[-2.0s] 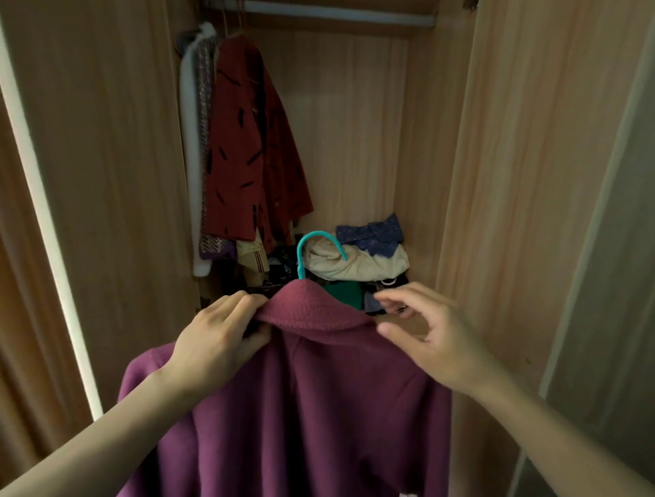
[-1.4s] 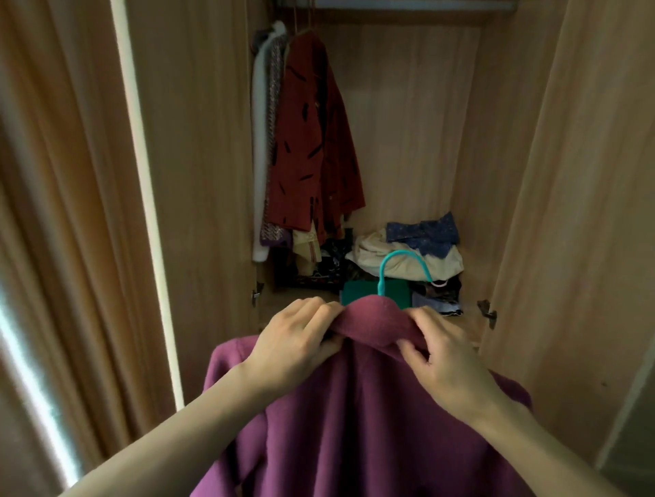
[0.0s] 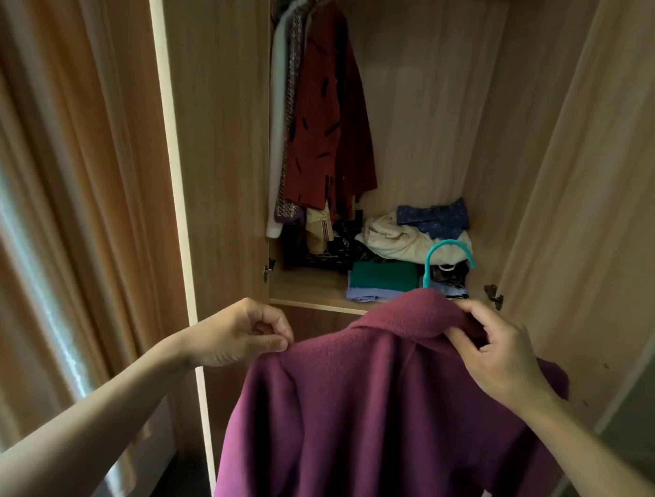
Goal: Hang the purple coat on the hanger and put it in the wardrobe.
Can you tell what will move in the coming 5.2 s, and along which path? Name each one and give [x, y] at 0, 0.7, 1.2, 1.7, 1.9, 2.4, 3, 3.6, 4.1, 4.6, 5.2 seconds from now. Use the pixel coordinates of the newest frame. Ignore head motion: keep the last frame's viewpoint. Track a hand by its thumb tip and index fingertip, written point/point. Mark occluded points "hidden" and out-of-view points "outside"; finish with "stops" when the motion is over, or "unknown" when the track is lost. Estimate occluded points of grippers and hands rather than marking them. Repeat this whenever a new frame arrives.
purple coat on teal hanger: [389, 410] [390, 388] [409, 341] [401, 275] [392, 247] [388, 224] [384, 200] [369, 181] [371, 172] [362, 147] [328, 88]
left hand: [286, 340]/[290, 344] [365, 333]/[378, 300] [425, 273]/[430, 247] [398, 200]/[399, 181] [372, 169]/[378, 146] [392, 159]/[388, 138] [393, 148]/[396, 136] [349, 134]/[348, 133] [365, 133]/[362, 121] [375, 96]/[377, 89] [342, 21]/[345, 12]
right hand: [445, 327]/[440, 308] [444, 325]/[441, 305] [539, 304]/[538, 275] [492, 222]/[495, 199] [471, 177]/[472, 160] [451, 165]/[452, 154] [440, 154]/[441, 144] [411, 135]/[411, 127] [411, 130]/[412, 124] [412, 104]/[413, 99] [375, 31]/[377, 25]

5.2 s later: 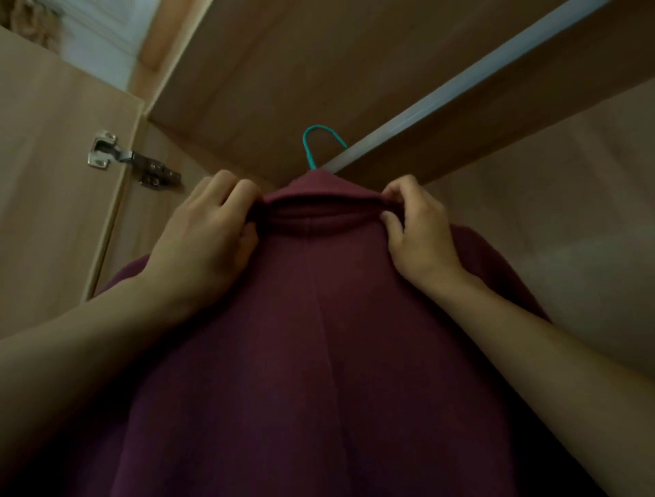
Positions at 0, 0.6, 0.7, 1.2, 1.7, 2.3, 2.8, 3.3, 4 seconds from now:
purple coat on teal hanger: [312, 359] [309, 335] [307, 344] [293, 429] stops
left hand: [247, 223]/[251, 205] [285, 219]/[286, 213] [287, 226]/[288, 220] [308, 292]/[288, 235] [306, 458]/[310, 365] outside outside unknown
right hand: [385, 213]/[382, 201] [370, 226]/[366, 219] [368, 233]/[365, 228] [362, 277]/[380, 242] [360, 405]/[377, 351] outside outside unknown

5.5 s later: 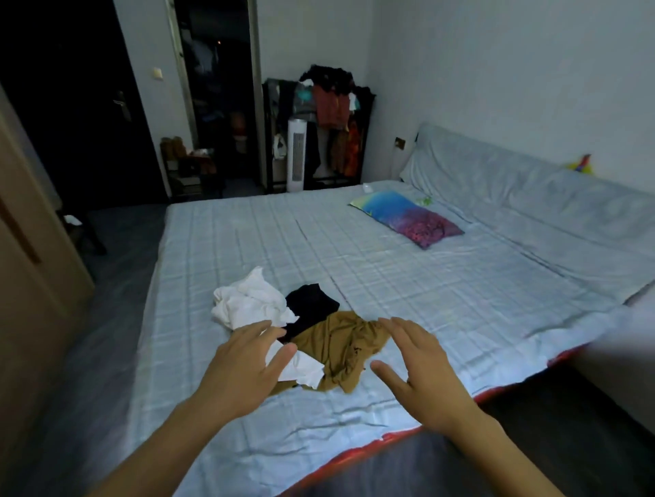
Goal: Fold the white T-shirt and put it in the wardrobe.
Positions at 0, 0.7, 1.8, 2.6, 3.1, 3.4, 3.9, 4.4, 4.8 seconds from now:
white shirt with mandala print: [256, 313] [256, 313] [256, 313] [256, 313] [254, 312] [255, 307] [263, 268] [293, 245] [330, 237]
left hand: [289, 344]/[285, 327] [329, 297]/[321, 280] [252, 262]/[235, 254] [240, 276]/[235, 278] [246, 282]/[239, 283] [252, 263]/[249, 260] [253, 235]/[256, 227] [286, 180]/[291, 178] [290, 161]/[296, 162]
right hand: [372, 361]/[379, 317] [373, 289]/[382, 261] [291, 256]/[292, 246] [265, 273]/[266, 267] [246, 293]/[250, 283] [264, 282]/[263, 281] [285, 241]/[279, 238] [326, 235]/[324, 232] [377, 232]/[373, 230]

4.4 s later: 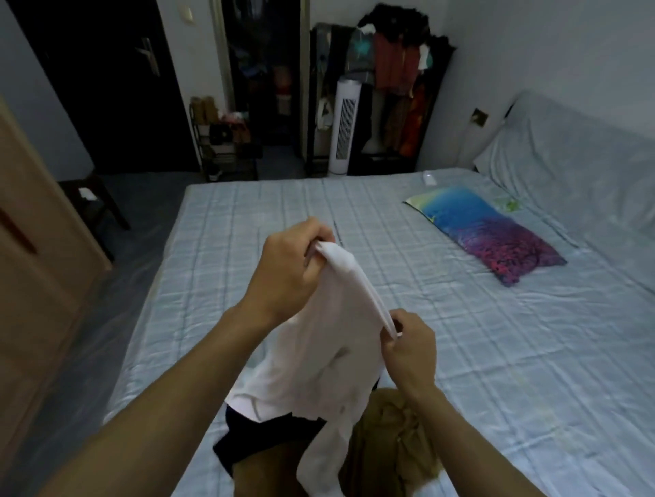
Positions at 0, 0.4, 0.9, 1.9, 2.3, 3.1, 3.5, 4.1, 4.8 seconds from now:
white shirt with mandala print: [322, 354] [399, 387] [596, 490] [355, 412] [362, 438] [362, 438] [362, 438] [389, 436] [427, 415]
left hand: [320, 249]/[330, 249] [331, 253]/[344, 259] [408, 308]/[381, 298] [271, 323]/[273, 326] [326, 369]/[325, 366] outside/[446, 490] [460, 485]/[442, 468] [463, 445]/[440, 435] [519, 394]/[449, 392]
right hand: [386, 332]/[382, 327] [494, 362]/[490, 363] outside [387, 317]/[387, 316] [406, 340]/[404, 341] [464, 436]/[454, 427] [449, 459]/[434, 437] [456, 393]/[455, 394] [477, 319]/[485, 322]

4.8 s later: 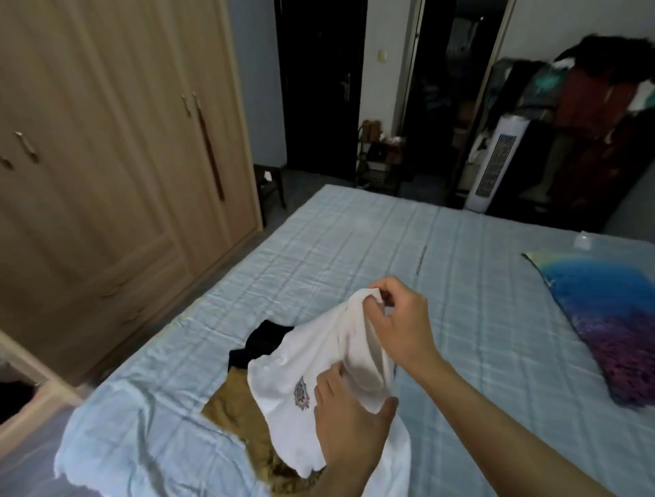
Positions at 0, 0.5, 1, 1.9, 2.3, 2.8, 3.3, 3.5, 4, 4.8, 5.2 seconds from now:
white shirt with mandala print: [322, 374] [311, 353] [310, 348] [303, 358] [293, 294] [307, 277] [313, 310] [308, 316] [302, 337] [303, 346] [307, 339]
left hand: [398, 399]/[341, 360] [313, 358]/[288, 332] [322, 355]/[299, 335] [223, 344]/[223, 339] [196, 213]/[183, 203] [193, 156]/[190, 154] [221, 217]/[212, 225] [227, 230]/[217, 238] [293, 236]/[286, 242] [294, 263]/[282, 230] [305, 271]/[302, 253]
right hand: [368, 297]/[367, 298] [319, 257]/[316, 260] [329, 252]/[325, 254] [349, 271]/[342, 273] [358, 177]/[356, 182] [381, 139]/[380, 144] [376, 205]/[382, 217] [371, 216]/[376, 222] [302, 229]/[306, 237] [309, 259]/[299, 253] [311, 248]/[300, 237]

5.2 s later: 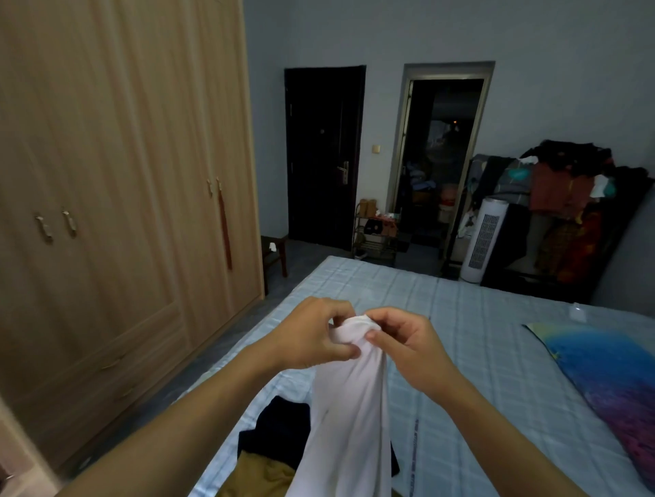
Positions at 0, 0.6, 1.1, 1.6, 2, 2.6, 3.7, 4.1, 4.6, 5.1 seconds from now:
white shirt with mandala print: [348, 415] [349, 389] [347, 379] [339, 383] [354, 348] [339, 374] [409, 383] [427, 377] [427, 322] [444, 313]
left hand: [359, 350]/[355, 333] [374, 294]/[364, 296] [367, 271]/[357, 275] [354, 272]/[345, 277] [320, 231]/[308, 236] [349, 257]/[340, 261] [355, 273]/[340, 273] [369, 279]/[368, 278] [397, 250]/[395, 249] [388, 281]/[384, 282]
right hand: [364, 330]/[356, 320] [379, 331]/[380, 311] [378, 355]/[384, 345] [366, 366]/[366, 361] [415, 287]/[426, 286] [389, 373]/[402, 377] [514, 373]/[522, 378] [534, 370]/[537, 371] [514, 322]/[511, 320] [524, 341]/[522, 339]

